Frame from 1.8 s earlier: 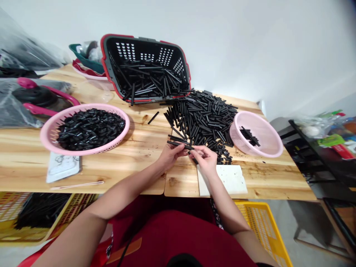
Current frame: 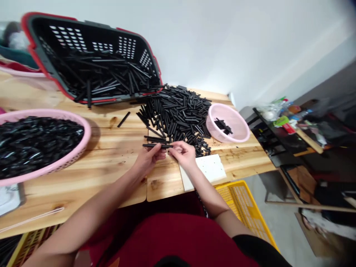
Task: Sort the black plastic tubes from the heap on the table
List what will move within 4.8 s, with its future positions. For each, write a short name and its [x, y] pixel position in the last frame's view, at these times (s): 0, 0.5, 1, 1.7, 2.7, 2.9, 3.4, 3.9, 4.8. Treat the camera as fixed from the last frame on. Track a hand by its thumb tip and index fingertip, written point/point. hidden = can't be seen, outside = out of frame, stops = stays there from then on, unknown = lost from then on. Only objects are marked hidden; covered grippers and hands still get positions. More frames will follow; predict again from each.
black plastic tube: [160, 146] [156, 146] [170, 145] [236, 117] hidden hidden hidden hidden hidden
black plastic tube: hidden hidden hidden hidden hidden [159, 139] [166, 149] [168, 150] [166, 146]
left hand: [160, 145]/[162, 147] [161, 147]/[162, 147] [171, 158]/[168, 162] [162, 147]/[161, 150] [154, 139]/[154, 141] [154, 139]/[154, 140] [168, 152]/[171, 148] [171, 151]/[171, 152] [168, 149]/[163, 147]
right hand: [169, 149]/[170, 146] [169, 155]/[166, 148] [169, 152]/[164, 143] [241, 118]/[236, 116] [190, 150]/[189, 148] [189, 151]/[189, 151] [186, 146]/[186, 147] [183, 144]/[183, 144] [179, 147]/[178, 146]

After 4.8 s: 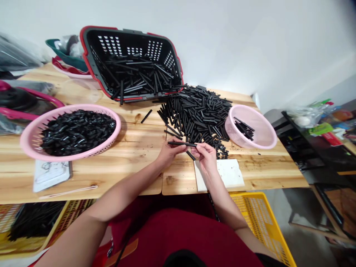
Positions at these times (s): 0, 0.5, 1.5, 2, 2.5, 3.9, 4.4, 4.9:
black plastic tube: [184, 144] [187, 150] hidden hidden [185, 147] [184, 149] [185, 149] [187, 151]
left hand: [186, 147]/[180, 145] [191, 153]/[192, 147] unknown
right hand: [197, 146]/[196, 145] [195, 150]/[196, 148] [212, 149]/[210, 148] [202, 147]/[202, 143] [193, 150]/[190, 146] [192, 150]/[191, 149] [191, 150]/[191, 146] [190, 154]/[190, 149]

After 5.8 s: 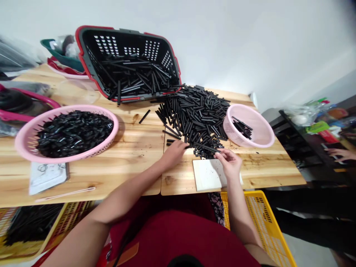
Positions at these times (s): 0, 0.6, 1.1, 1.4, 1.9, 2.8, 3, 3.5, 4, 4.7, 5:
black plastic tube: [207, 148] [200, 147] [196, 149] [196, 148] [195, 148] [186, 148] [185, 149] [192, 151] hidden hidden hidden
short black plastic cap: [184, 145] [178, 140] [176, 144] [177, 144] [177, 143] [177, 144] [176, 145] [190, 155] hidden hidden hidden
left hand: [186, 149]/[188, 147] [183, 142]/[181, 140] [185, 145]/[183, 146] [184, 145]/[183, 144] [184, 145]/[183, 144] [187, 150]/[187, 150] [186, 150]/[187, 151] [193, 157]/[186, 164] [182, 147]/[181, 148] [179, 148]/[178, 146] [179, 148]/[178, 146]
right hand: [215, 154]/[217, 150] [211, 154]/[212, 150] [206, 154]/[206, 150] [204, 153]/[205, 149] [203, 153]/[204, 150] [189, 155]/[190, 151] [188, 156]/[188, 151] [197, 141]/[191, 143] unknown

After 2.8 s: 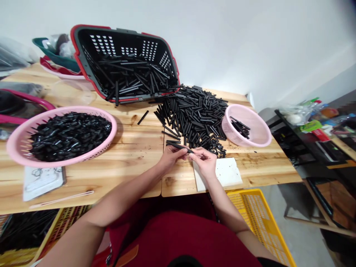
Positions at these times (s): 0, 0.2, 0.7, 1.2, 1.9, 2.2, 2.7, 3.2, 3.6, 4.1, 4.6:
black plastic tube: hidden hidden [172, 132] [172, 132] [172, 132] [172, 132] [172, 132] [173, 132] [179, 136] [185, 148] [183, 146]
short black plastic cap: [177, 145] [177, 146] [190, 156] hidden hidden hidden hidden hidden hidden hidden hidden
left hand: [188, 151]/[188, 151] [187, 150]/[187, 152] [193, 158]/[187, 165] [182, 147]/[181, 149] [179, 149]/[178, 147] [179, 148]/[178, 147] [178, 147]/[178, 146] [167, 130]/[168, 130] [178, 138]/[179, 138] [189, 149]/[191, 147] [190, 147]/[191, 148]
right hand: [190, 156]/[191, 152] [189, 157]/[189, 152] [198, 141]/[191, 144] unknown

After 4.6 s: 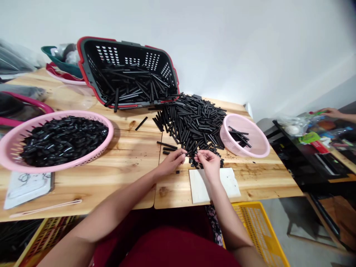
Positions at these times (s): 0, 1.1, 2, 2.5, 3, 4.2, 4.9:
black plastic tube: [180, 155] [179, 155] [189, 156] [183, 157] [177, 152] [180, 155] [180, 157]
left hand: [186, 156]/[188, 157] [182, 151]/[183, 151] [186, 155]/[186, 154] [186, 159]/[189, 154] [183, 153]/[183, 149] [185, 157]/[187, 152] [186, 158]/[187, 155]
right hand: [198, 152]/[198, 152] [194, 154]/[195, 154] [199, 158]/[198, 154] [189, 158]/[190, 149] [179, 170]/[178, 171] [187, 156]/[189, 153] [187, 158]/[187, 154]

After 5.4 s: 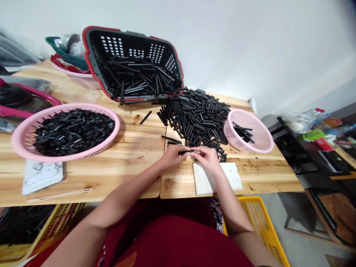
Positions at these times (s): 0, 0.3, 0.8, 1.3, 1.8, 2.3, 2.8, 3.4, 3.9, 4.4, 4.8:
black plastic tube: [187, 151] [196, 148] [203, 150] [205, 151] [200, 153] [191, 150] [190, 147] [189, 150] [195, 151] [258, 124] hidden
short black plastic cap: hidden [175, 148] [176, 148] [182, 146] [181, 147] [180, 147] [178, 144] [180, 145] [193, 154] [257, 119] hidden
left hand: [190, 153]/[192, 151] [172, 139]/[176, 137] [174, 145]/[176, 144] [185, 148]/[186, 145] [190, 152]/[189, 150] [190, 152]/[189, 148] [188, 147]/[188, 145] [189, 148]/[189, 151] [197, 156]/[191, 164] [178, 139]/[177, 140] [177, 145]/[175, 145]
right hand: [191, 154]/[190, 150] [204, 152]/[203, 148] [211, 154]/[211, 150] [217, 158]/[217, 154] [208, 158]/[207, 153] [199, 156]/[198, 152] [198, 152]/[198, 148] [193, 156]/[190, 149] [199, 141]/[195, 147] [256, 130]/[265, 126] [206, 153]/[204, 152]

